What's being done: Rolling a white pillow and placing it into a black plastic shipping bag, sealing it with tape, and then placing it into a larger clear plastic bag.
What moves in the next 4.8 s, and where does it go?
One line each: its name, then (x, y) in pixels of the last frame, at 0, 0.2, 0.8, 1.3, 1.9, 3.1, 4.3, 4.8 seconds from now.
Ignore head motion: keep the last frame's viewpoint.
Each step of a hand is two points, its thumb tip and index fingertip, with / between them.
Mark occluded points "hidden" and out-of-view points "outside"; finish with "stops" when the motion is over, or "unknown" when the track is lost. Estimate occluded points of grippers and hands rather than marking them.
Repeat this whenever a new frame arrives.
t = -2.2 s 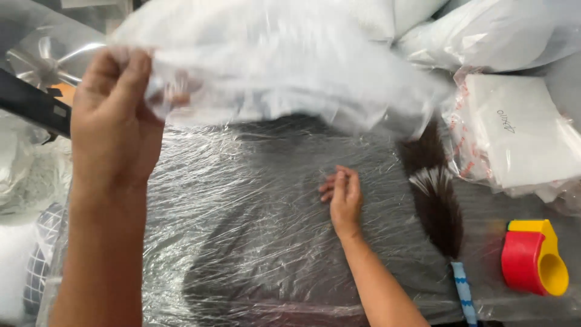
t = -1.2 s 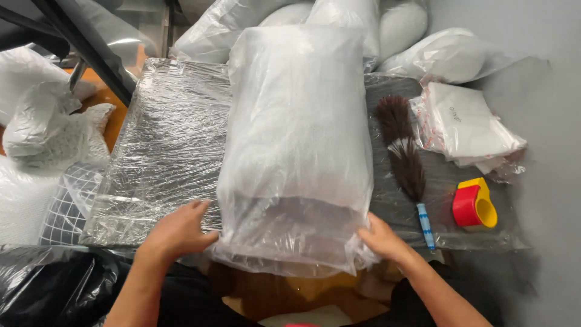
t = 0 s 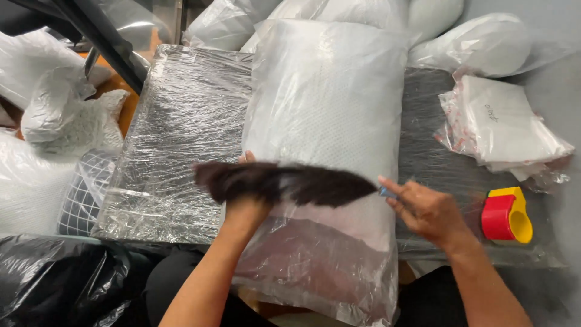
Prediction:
brown feather duster with blue handle: (300, 184) (446, 91) (394, 90) (431, 89) (354, 33) (440, 133) (336, 276) (412, 125)
left hand: (281, 178)/(247, 154) (290, 176)/(249, 154) (291, 181)/(245, 155) (295, 194)/(249, 153) (344, 232)/(326, 194) (270, 181)/(249, 154) (234, 158)/(215, 149) (277, 180)/(242, 164)
right hand: (395, 198)/(388, 176) (453, 147)/(464, 129) (436, 164)/(438, 161) (449, 154)/(456, 139) (416, 48)/(416, 29) (431, 212)/(432, 208) (421, 282)/(420, 273) (427, 193)/(425, 203)

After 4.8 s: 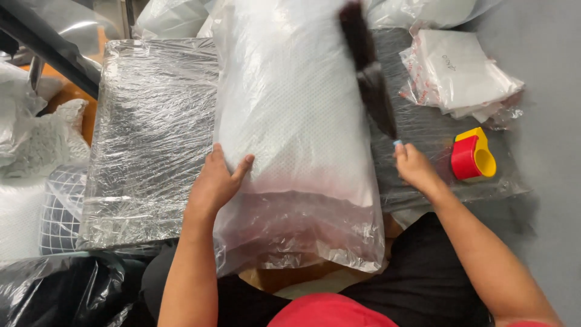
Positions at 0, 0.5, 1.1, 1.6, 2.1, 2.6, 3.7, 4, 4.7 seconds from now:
white pillow in clear plastic bag: (295, 109) (295, 109) (293, 98) (291, 103) (287, 88) (291, 107) (280, 124) stops
brown feather duster with blue handle: (372, 84) (394, 85) (412, 95) (412, 95) (412, 95) (412, 95) (297, 145) (311, 133) (321, 117)
left hand: (250, 156)/(215, 150) (250, 156)/(214, 152) (224, 144)/(203, 158) (256, 172)/(233, 170) (340, 159)/(359, 126) (353, 242)/(350, 210) (330, 273)/(331, 244) (334, 277)/(334, 243) (211, 213)/(176, 202)
right hand: (398, 147)/(398, 157) (407, 132)/(412, 136) (335, 186)/(370, 149) (327, 180)/(367, 145) (316, 167)/(313, 163) (345, 203)/(332, 195) (378, 187)/(365, 165) (376, 200)/(362, 180) (379, 192)/(371, 173)

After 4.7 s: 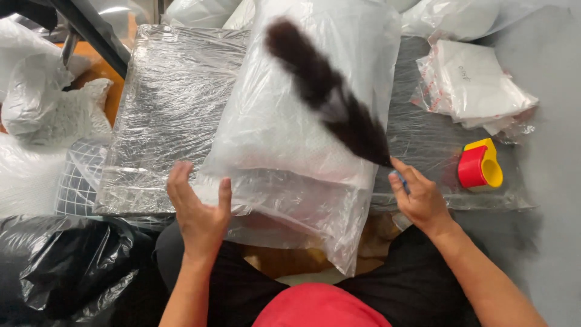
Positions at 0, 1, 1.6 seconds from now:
brown feather duster with blue handle: (340, 107) (274, 153) (362, 38)
left hand: (231, 183)/(200, 169) (251, 201)/(226, 179) (252, 207)/(228, 182)
right hand: (387, 185)/(381, 166) (356, 162)/(345, 142) (398, 83)/(401, 74)

